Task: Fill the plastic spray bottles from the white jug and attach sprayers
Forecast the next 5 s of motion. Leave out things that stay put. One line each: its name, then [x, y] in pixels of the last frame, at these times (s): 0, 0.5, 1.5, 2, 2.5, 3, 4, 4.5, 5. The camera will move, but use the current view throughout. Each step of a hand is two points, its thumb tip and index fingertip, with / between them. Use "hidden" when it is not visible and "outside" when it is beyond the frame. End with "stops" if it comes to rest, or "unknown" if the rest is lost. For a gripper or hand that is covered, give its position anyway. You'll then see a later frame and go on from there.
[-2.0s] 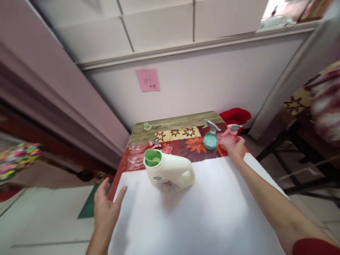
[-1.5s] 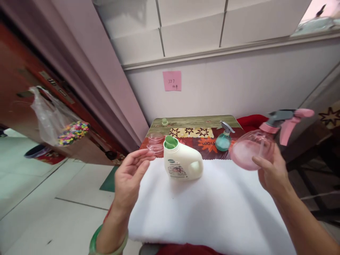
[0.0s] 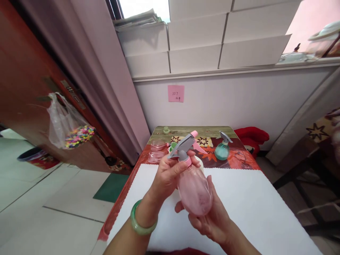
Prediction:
pink plastic spray bottle: [195, 190] [201, 180] [207, 177] [206, 157] [200, 152] [198, 149] [196, 146] [194, 145] [192, 142]
pink and grey sprayer head: [186, 146] [178, 143] [120, 137] [116, 159] [137, 160] [131, 159] stops
left hand: [190, 160]/[194, 155] [188, 153]/[186, 146] [129, 141]/[129, 137] [117, 162]/[123, 154] [142, 169]/[139, 163] [134, 166]/[134, 165] [131, 169]/[133, 163] stops
right hand: [207, 174]/[178, 196] [191, 202]/[215, 168] [214, 185]/[209, 167] [209, 161]/[211, 146] [202, 156]/[206, 142] [199, 153]/[203, 137] [197, 152]/[199, 133] [197, 151]/[197, 131] [194, 150]/[192, 129]

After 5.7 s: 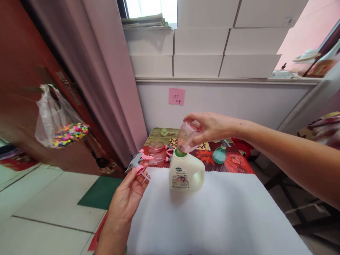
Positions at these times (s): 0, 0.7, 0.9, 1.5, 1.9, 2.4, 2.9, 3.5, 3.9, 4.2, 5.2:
pink plastic spray bottle: [189, 135] [186, 133] [186, 134] [186, 134] [187, 134] [193, 137] [212, 175] [202, 187] [199, 186] [201, 188] [202, 188]
pink and grey sprayer head: [138, 161] [137, 163] [138, 163] [139, 162] [139, 162] [139, 162] [129, 150] [150, 145] [164, 150] [157, 149] [175, 151]
left hand: [137, 171]/[139, 165] [137, 171]/[139, 165] [138, 171]/[140, 164] [139, 170]/[141, 164] [139, 171]/[142, 164] [139, 170]/[142, 162] [131, 155]/[131, 148] [152, 150]/[153, 147] [170, 156]/[169, 154] [162, 155]/[161, 154] [177, 162]/[183, 158]
right hand: [189, 145]/[184, 125] [186, 143]/[177, 121] [187, 143]/[178, 121] [187, 142]/[179, 121] [187, 143]/[179, 120] [196, 141]/[191, 123] [217, 183]/[219, 163] [200, 208]/[218, 178] [192, 201]/[212, 178] [195, 203]/[215, 183] [205, 199]/[202, 177]

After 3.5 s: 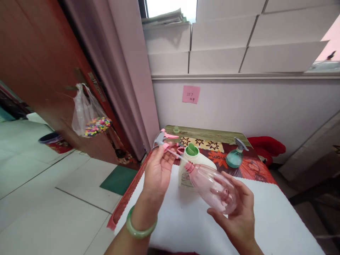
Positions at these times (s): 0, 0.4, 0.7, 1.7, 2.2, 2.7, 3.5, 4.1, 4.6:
pink plastic spray bottle: [212, 188] [208, 185] [211, 188] [212, 188] [201, 187] [200, 188] [200, 198] [190, 195] [151, 174]
pink and grey sprayer head: [162, 140] [175, 145] [169, 144] [185, 148] [176, 146] [181, 149] [182, 152] [177, 157] [155, 152]
left hand: [164, 145]/[164, 141] [180, 152]/[180, 150] [172, 151]/[172, 149] [188, 159]/[194, 156] [182, 155]/[182, 152] [180, 158]/[187, 155] [183, 161]/[188, 157] [178, 169]/[179, 164] [158, 183]/[147, 167]
right hand: [209, 207]/[230, 181] [201, 200]/[224, 180] [203, 202]/[227, 185] [214, 200]/[213, 177] [194, 207]/[214, 173] [219, 187]/[184, 193] [214, 196]/[192, 188] [184, 215]/[192, 181] [180, 221]/[184, 192]

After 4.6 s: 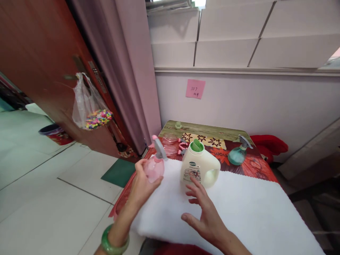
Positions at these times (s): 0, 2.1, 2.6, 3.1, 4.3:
pink plastic spray bottle: [154, 169] [173, 133] stops
pink and grey sprayer head: [158, 147] [184, 137] stops
teal plastic spray bottle: [236, 156] [236, 156] [236, 153] [252, 161] [205, 210]
pale green and grey sprayer head: [245, 142] [245, 142] [244, 143] [270, 128] [194, 159]
right hand: [184, 215]/[187, 188] [226, 185]/[230, 180] [227, 152]/[243, 153] [252, 167]/[248, 153] [221, 188]/[180, 203]

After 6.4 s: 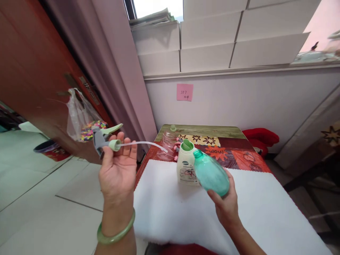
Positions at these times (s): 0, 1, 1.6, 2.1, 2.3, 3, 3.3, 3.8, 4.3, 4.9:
teal plastic spray bottle: [211, 174] [211, 147] [210, 145] [209, 144] [209, 143] [207, 140] [206, 139] [203, 135] [192, 130] [192, 128]
pale green and grey sprayer head: [104, 140] [112, 157] [115, 157] [118, 156] [118, 156] [121, 157] [122, 157] [122, 158] [122, 156] [124, 155]
left hand: [105, 147]/[114, 139] [110, 164]/[114, 154] [113, 163]/[117, 154] [116, 163]/[120, 154] [117, 162]/[121, 154] [119, 163]/[124, 154] [120, 163]/[125, 155] [120, 163]/[125, 155] stops
right hand: [207, 187]/[220, 168] [213, 157]/[217, 137] [213, 156]/[215, 133] [213, 154]/[214, 132] [213, 153]/[213, 131] [212, 151]/[208, 128] [212, 149]/[207, 124] [209, 143]/[202, 120] [197, 139]/[183, 115] [195, 138]/[180, 115]

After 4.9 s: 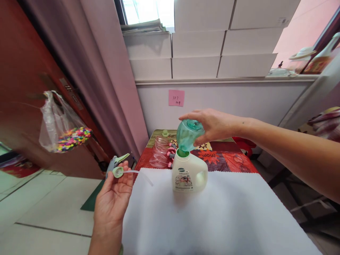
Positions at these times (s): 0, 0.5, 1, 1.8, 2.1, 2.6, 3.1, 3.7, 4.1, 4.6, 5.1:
teal plastic spray bottle: [189, 135] [189, 135] [190, 135] [200, 138] [200, 136] [204, 140] [215, 184] [212, 200] [206, 210] [208, 228] [195, 234]
pale green and grey sprayer head: [115, 166] [116, 166] [118, 166] [123, 161] [124, 161] [128, 159] [133, 152] [159, 162] [171, 178] [172, 187] [171, 189]
left hand: [113, 174]/[117, 164] [114, 174]/[118, 163] [115, 174]/[121, 163] [119, 170]/[125, 160] [122, 169]/[126, 159] [126, 167]/[130, 158] [132, 157]/[137, 150] [159, 165]/[164, 162] [175, 182]/[181, 180] [179, 197]/[181, 189] [177, 203]/[179, 193]
right hand: [193, 145]/[177, 121] [194, 145]/[177, 121] [194, 145]/[179, 121] [206, 145]/[197, 122] [208, 145]/[200, 122] [212, 148]/[204, 126] [218, 199]/[225, 167] [208, 222]/[224, 189] [198, 232]/[219, 200] [200, 244]/[221, 212] [208, 247]/[201, 209]

